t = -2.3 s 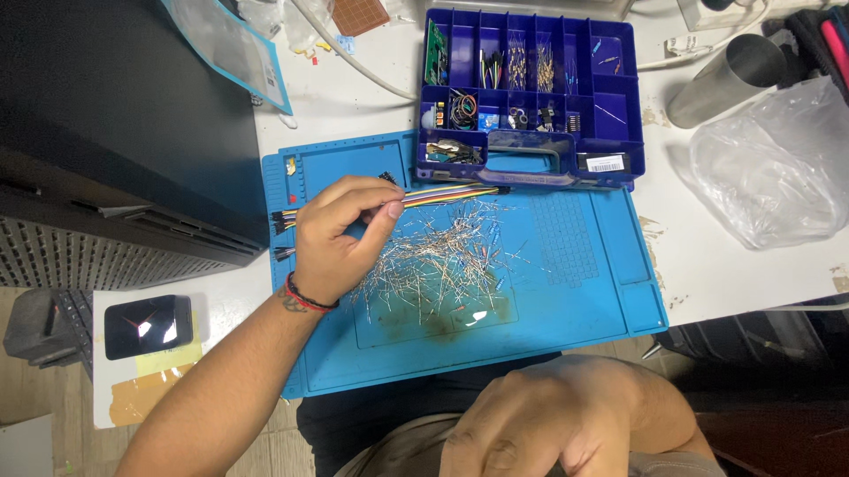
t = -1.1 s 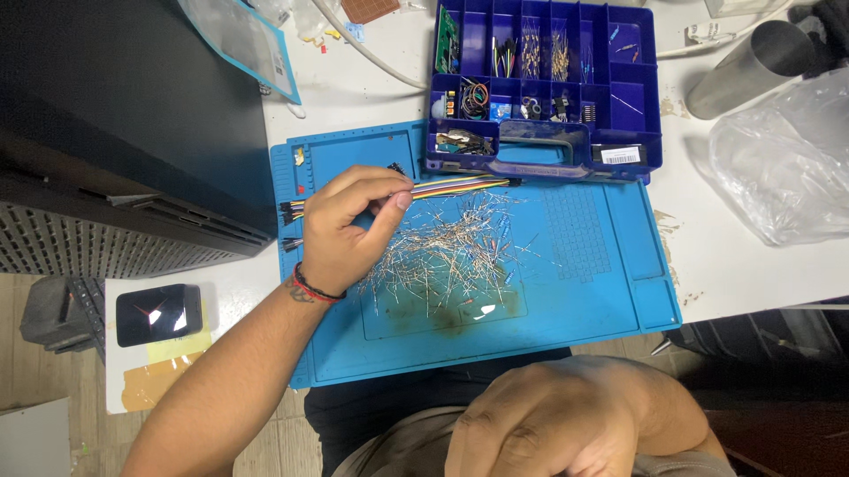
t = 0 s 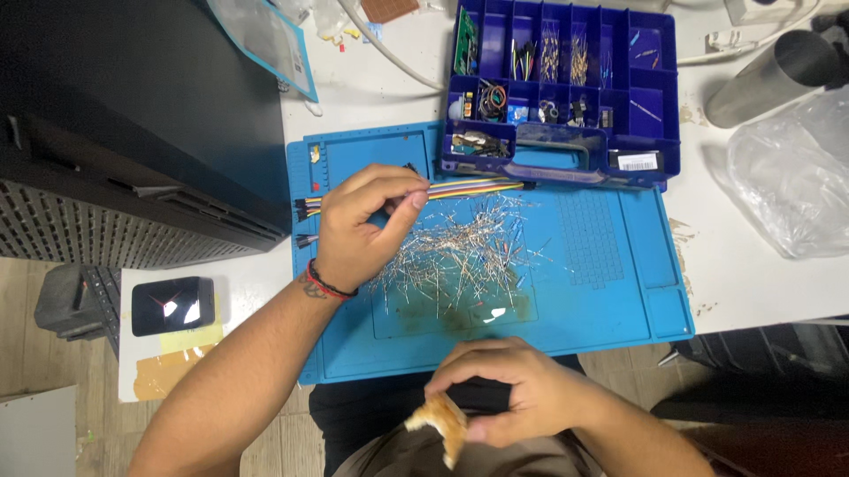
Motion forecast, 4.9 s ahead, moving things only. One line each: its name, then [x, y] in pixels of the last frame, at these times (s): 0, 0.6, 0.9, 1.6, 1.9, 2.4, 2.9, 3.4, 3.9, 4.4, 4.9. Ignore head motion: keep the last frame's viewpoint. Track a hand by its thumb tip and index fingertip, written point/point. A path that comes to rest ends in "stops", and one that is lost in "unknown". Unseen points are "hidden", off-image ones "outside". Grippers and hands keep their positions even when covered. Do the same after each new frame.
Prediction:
piece of bread: [442, 424] [429, 381] stops
small resistor: hidden hidden hidden hidden hidden hidden hidden hidden hidden [463, 233] [444, 213]
left hand: [422, 192]/[427, 192] [422, 193]/[428, 192] [418, 194]/[424, 202] [446, 230]/[455, 222] [440, 254]/[480, 229] [459, 247]/[454, 243] [449, 238]/[444, 241] [438, 233]/[447, 232] [447, 235]/[456, 243] [460, 235]/[460, 235] [438, 207]/[446, 212]
right hand: [462, 431]/[430, 391] [441, 397]/[425, 356] [442, 393]/[425, 354] [442, 396]/[424, 355] stops

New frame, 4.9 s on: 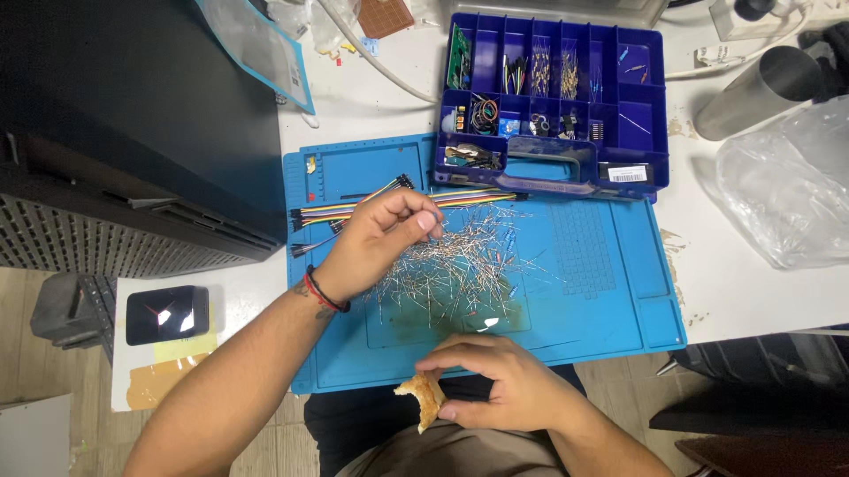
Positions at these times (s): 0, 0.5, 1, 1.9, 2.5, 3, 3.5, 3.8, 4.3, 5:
piece of bread: [424, 396] [427, 397] [430, 401] [432, 392] [440, 363] [467, 398] hidden hidden hidden hidden
left hand: [431, 219]/[439, 223] [449, 226]/[448, 229] [604, 58]/[591, 71] [460, 142]/[464, 120] [384, 189]/[372, 194] [384, 191]/[374, 196] [380, 191]/[374, 196] [383, 193]/[379, 199] [382, 196]/[381, 211] [386, 205]/[356, 237]
right hand: [436, 412]/[417, 369] [437, 411]/[419, 371] [442, 413]/[423, 371] [443, 411]/[425, 367] [464, 372]/[434, 328] [504, 403]/[449, 356] outside/[470, 468] outside [420, 357]/[436, 353] [462, 316]/[439, 292]

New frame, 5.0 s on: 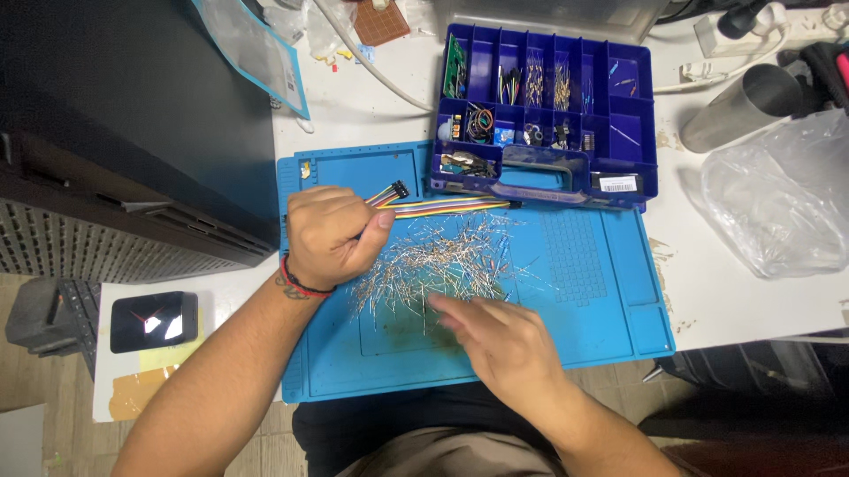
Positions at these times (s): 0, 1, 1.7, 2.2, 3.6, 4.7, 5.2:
clear plastic bag: [777, 193] [777, 193] [792, 185] [830, 191] [761, 217] [846, 244] [831, 215]
right hand: [459, 323]/[437, 299] [756, 300]/[793, 283] [782, 261]/[804, 240] outside [758, 253]/[788, 212] [816, 254]/[828, 236] [826, 237]/[835, 210]

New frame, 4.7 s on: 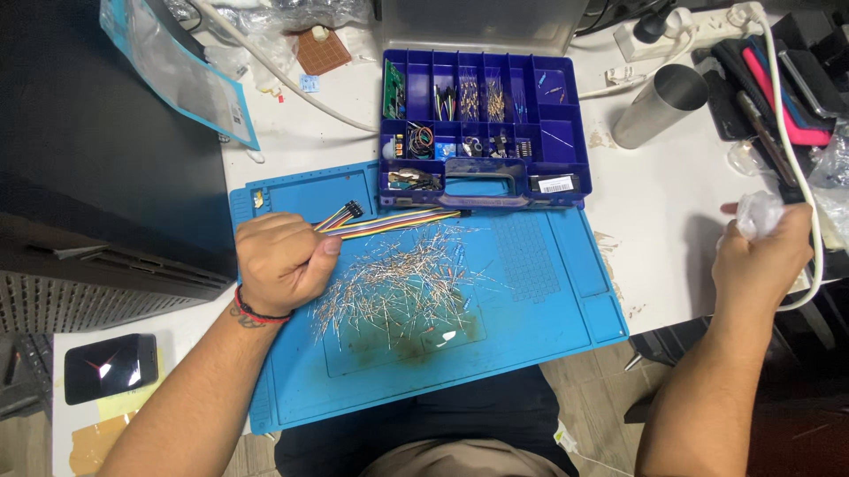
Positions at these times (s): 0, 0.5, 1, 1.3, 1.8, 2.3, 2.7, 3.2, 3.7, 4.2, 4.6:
clear plastic bag: [759, 216] [746, 191] [765, 167] [766, 168] [768, 169] [712, 176] [712, 176] [712, 176] [739, 152] [746, 152] [730, 170]
right hand: [743, 227]/[750, 210] [750, 211]/[754, 186] [748, 194]/[746, 196] [727, 183]/[749, 167] [723, 195]/[733, 172] [591, 246]/[583, 222] [409, 261]/[410, 254] [697, 200]/[731, 175] [719, 172]/[759, 161] [735, 173]/[756, 177] [741, 191]/[758, 159]

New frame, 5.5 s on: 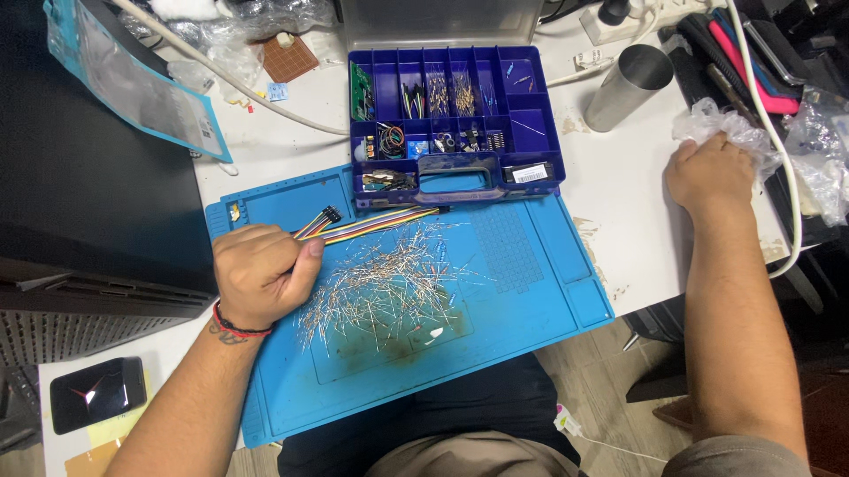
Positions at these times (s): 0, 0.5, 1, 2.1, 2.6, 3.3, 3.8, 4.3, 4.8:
clear plastic bag: [723, 133] [709, 128] [730, 139] [729, 138] [599, 138] stops
small resistor: hidden hidden hidden hidden hidden hidden [404, 246] [393, 252] [353, 237]
left hand: [314, 237]/[281, 279] [317, 236]/[283, 276] [317, 236]/[284, 277] [356, 257]/[347, 262] [360, 262]/[357, 262] [365, 266]/[367, 256] [383, 270]/[381, 242] [381, 261]/[379, 251] [348, 239]/[354, 231]
right hand: [694, 142]/[728, 133] [743, 126]/[739, 130] [675, 141]/[711, 143] [678, 163]/[715, 156] [526, 239]/[519, 215] [409, 250]/[419, 249] [409, 244]/[415, 243] [401, 251]/[403, 252] [361, 232]/[360, 230]

